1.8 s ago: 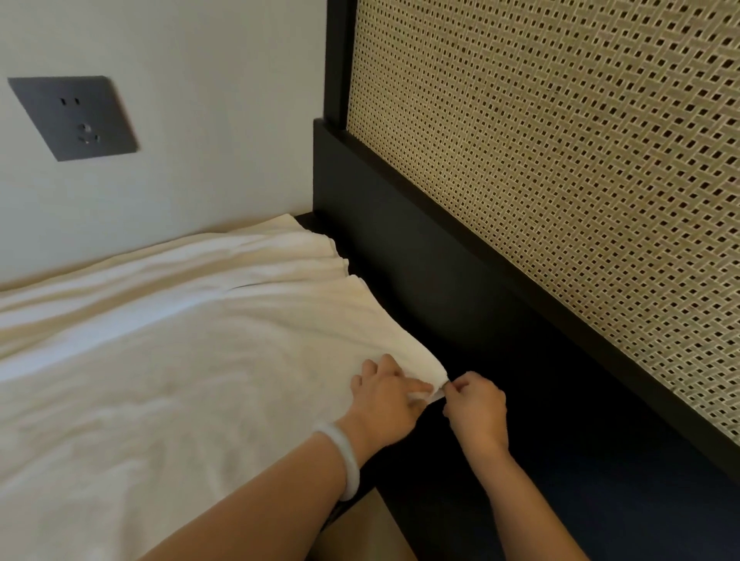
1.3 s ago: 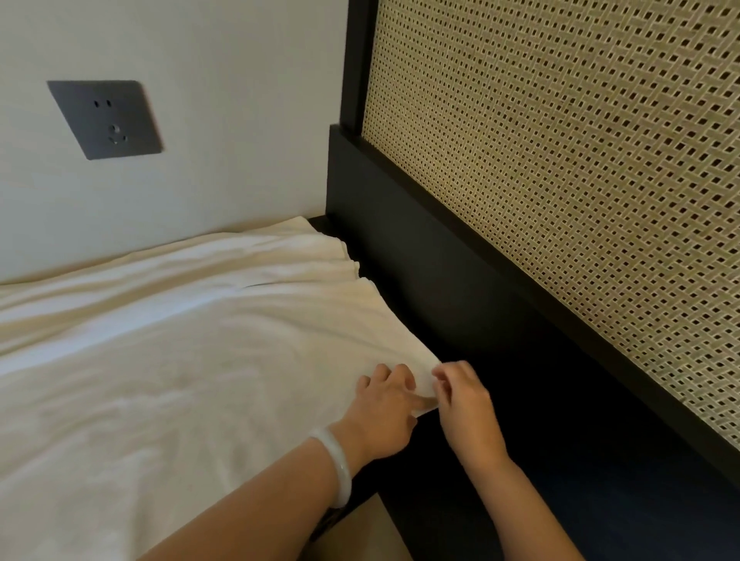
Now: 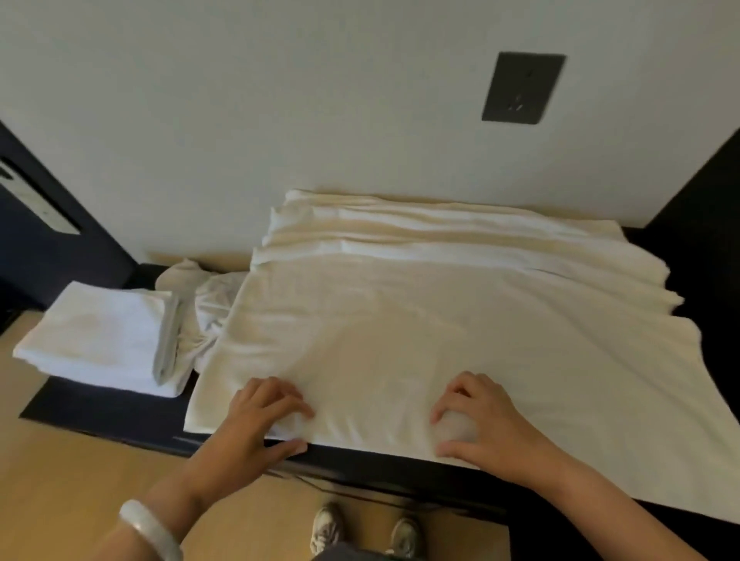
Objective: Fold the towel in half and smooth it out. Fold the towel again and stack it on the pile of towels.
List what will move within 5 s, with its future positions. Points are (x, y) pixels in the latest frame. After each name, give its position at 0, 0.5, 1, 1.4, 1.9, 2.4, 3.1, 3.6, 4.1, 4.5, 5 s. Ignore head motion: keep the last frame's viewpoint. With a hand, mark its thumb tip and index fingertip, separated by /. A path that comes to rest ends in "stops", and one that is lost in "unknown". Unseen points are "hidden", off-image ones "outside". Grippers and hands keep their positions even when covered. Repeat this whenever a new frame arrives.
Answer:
large white towel: (451, 330) (440, 321) (435, 317) (424, 340) (423, 329) (418, 307) (419, 354) (419, 343) (419, 320) (411, 284) (420, 284)
left hand: (313, 446)/(316, 421) (316, 377)/(308, 387) (272, 371)/(277, 369) (265, 357)/(266, 354) (245, 294)/(251, 308) (282, 264)/(262, 244) (266, 334)/(260, 305) (247, 309)/(245, 307) (279, 239)/(278, 239) (262, 192)/(263, 194) (277, 216)/(278, 220)
right hand: (433, 452)/(433, 427) (437, 406)/(440, 410) (522, 411)/(522, 404) (556, 359)/(537, 358) (562, 341)/(561, 331) (510, 270)/(516, 238) (494, 376)/(488, 342) (515, 315)/(523, 317) (496, 252)/(505, 257) (519, 216)/(522, 225) (503, 239)/(505, 241)

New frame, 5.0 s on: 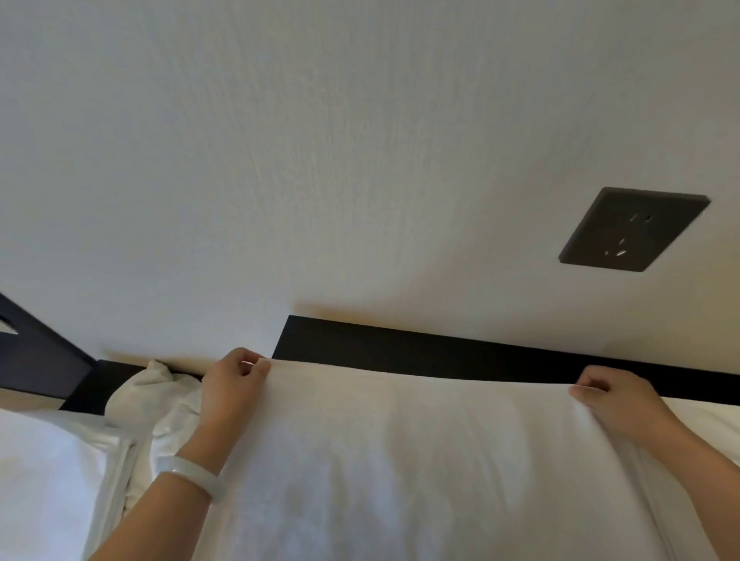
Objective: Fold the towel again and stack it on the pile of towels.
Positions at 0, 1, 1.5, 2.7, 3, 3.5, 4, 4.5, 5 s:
large white towel: (468, 480) (462, 474) (394, 465) outside outside outside outside outside outside
left hand: (263, 360)/(263, 365) (268, 356)/(261, 365) (234, 422)/(233, 433) outside outside/(249, 496) outside/(249, 496) outside/(394, 494) outside/(407, 507) outside/(464, 512)
right hand: (572, 392)/(581, 404) (348, 401)/(377, 369) (254, 407)/(263, 360) (251, 414)/(261, 367) outside/(367, 489) outside/(349, 560) outside/(477, 532) outside/(598, 550) outside

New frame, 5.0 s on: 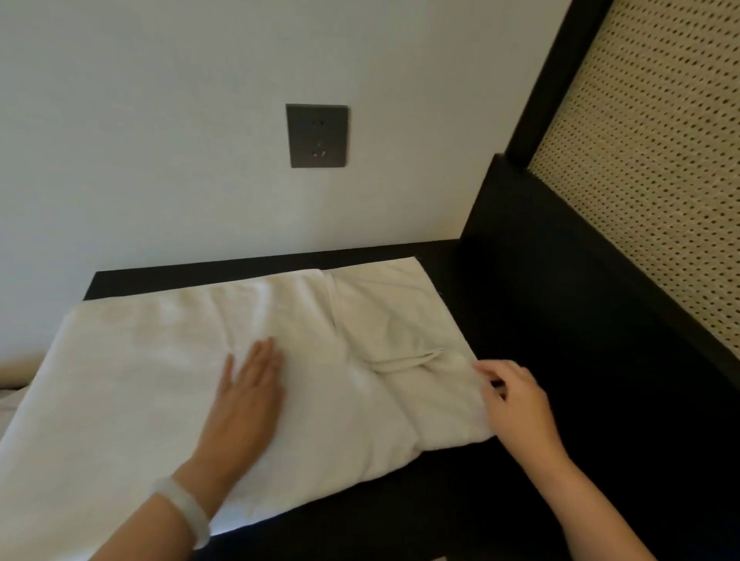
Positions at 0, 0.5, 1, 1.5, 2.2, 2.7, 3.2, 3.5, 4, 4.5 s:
large white towel: (260, 387) (258, 385) (260, 387) (263, 388) (273, 376) (270, 374) (275, 380) (277, 372) stops
left hand: (271, 388)/(269, 362) (343, 391)/(333, 363) (341, 391)/(337, 357) (343, 395)/(340, 361) (345, 370)/(342, 350) (350, 371)/(345, 338) (357, 376)/(356, 345) (356, 337)/(355, 307) (358, 341)/(355, 307) (363, 340)/(358, 311)
right hand: (483, 383)/(473, 363) (490, 427)/(491, 409) (505, 419)/(506, 415) (504, 378)/(493, 387) (479, 356)/(484, 367) (453, 326)/(465, 329) (422, 277)/(440, 273) (420, 270)/(428, 271) (418, 364)/(412, 337) (422, 311)/(421, 295)

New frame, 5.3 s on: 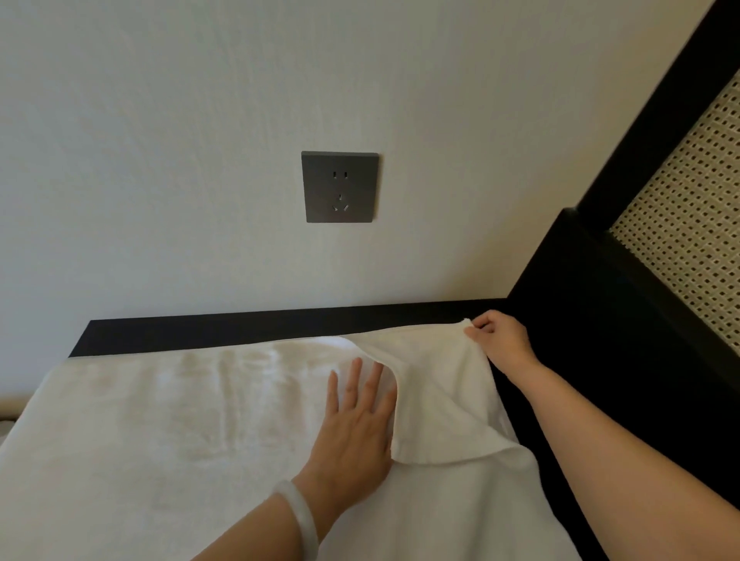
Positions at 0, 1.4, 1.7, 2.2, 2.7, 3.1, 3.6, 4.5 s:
large white towel: (277, 457) (355, 483) (345, 469) (353, 481) (352, 445) (362, 443) (375, 452) (362, 460)
left hand: (408, 425)/(400, 369) (507, 427)/(548, 430) (464, 432)/(490, 440) (511, 477)/(540, 471) (463, 373)/(479, 373) (464, 335)/(456, 329) (458, 324)/(456, 318) (474, 354)/(483, 328)
right hand: (467, 330)/(472, 330) (533, 508)/(524, 469) (522, 546)/(503, 534) (539, 536)/(548, 541) outside outside outside (507, 462)/(538, 434)

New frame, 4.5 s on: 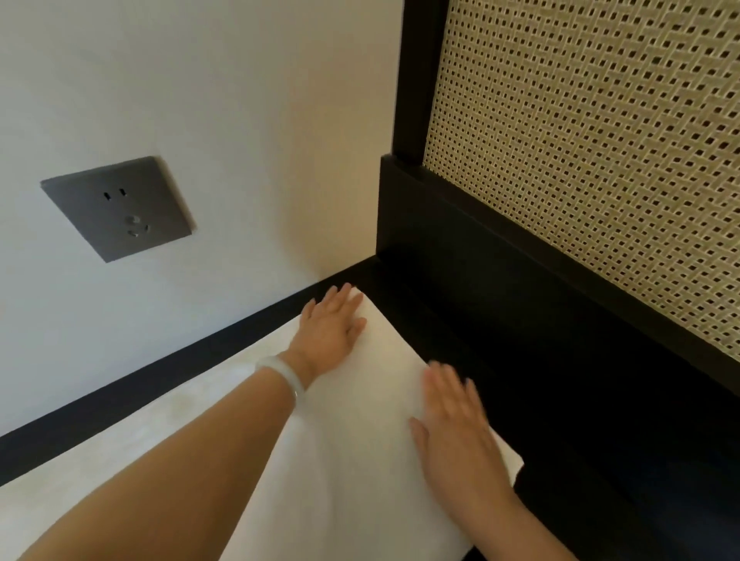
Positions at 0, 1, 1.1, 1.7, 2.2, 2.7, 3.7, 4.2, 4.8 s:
large white towel: (289, 474) (212, 500) (202, 519) (190, 543) outside outside (206, 521) (207, 517) (197, 530)
left hand: (360, 319)/(361, 291) (255, 412)/(250, 380) (227, 405)/(218, 377) (310, 433)/(286, 389) (372, 517)/(341, 468) (324, 534)/(310, 483) outside (148, 462)/(144, 419) (147, 463)/(142, 418)
right hand: (413, 402)/(430, 363) (283, 385)/(269, 348) (324, 322)/(325, 292) (342, 374)/(353, 328) (404, 474)/(396, 411) (371, 493)/(357, 422) (159, 441)/(162, 385) (304, 325)/(314, 300) (246, 336)/(268, 303)

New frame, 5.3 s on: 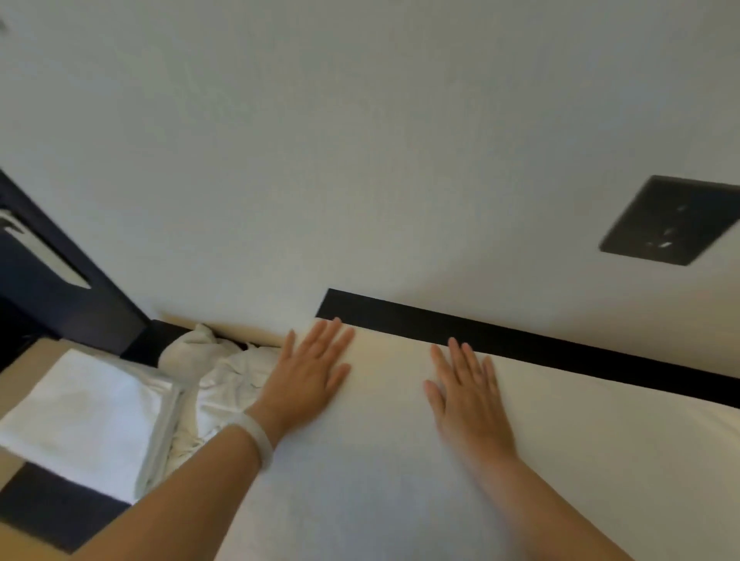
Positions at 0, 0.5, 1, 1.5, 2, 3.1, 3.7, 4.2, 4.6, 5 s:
large white towel: (509, 468) (493, 468) (500, 498) (503, 491) (512, 457) (531, 549) (516, 554) (545, 553) (537, 542) (538, 550)
left hand: (346, 364)/(349, 334) (308, 343)/(290, 319) (380, 399)/(376, 366) (382, 406)/(378, 358) (316, 324)/(301, 297) (382, 503)/(386, 443) (313, 506)/(307, 440) (284, 453)/(246, 433) (280, 469)/(246, 435) (248, 454)/(240, 454)
right hand: (431, 382)/(438, 355) (430, 379)/(438, 346) (581, 437)/(589, 395) (500, 405)/(506, 378) (430, 399)/(437, 360) (481, 452)/(487, 406) (499, 463)/(501, 410) (493, 452)/(500, 406) (464, 445)/(473, 399) (467, 459)/(474, 411)

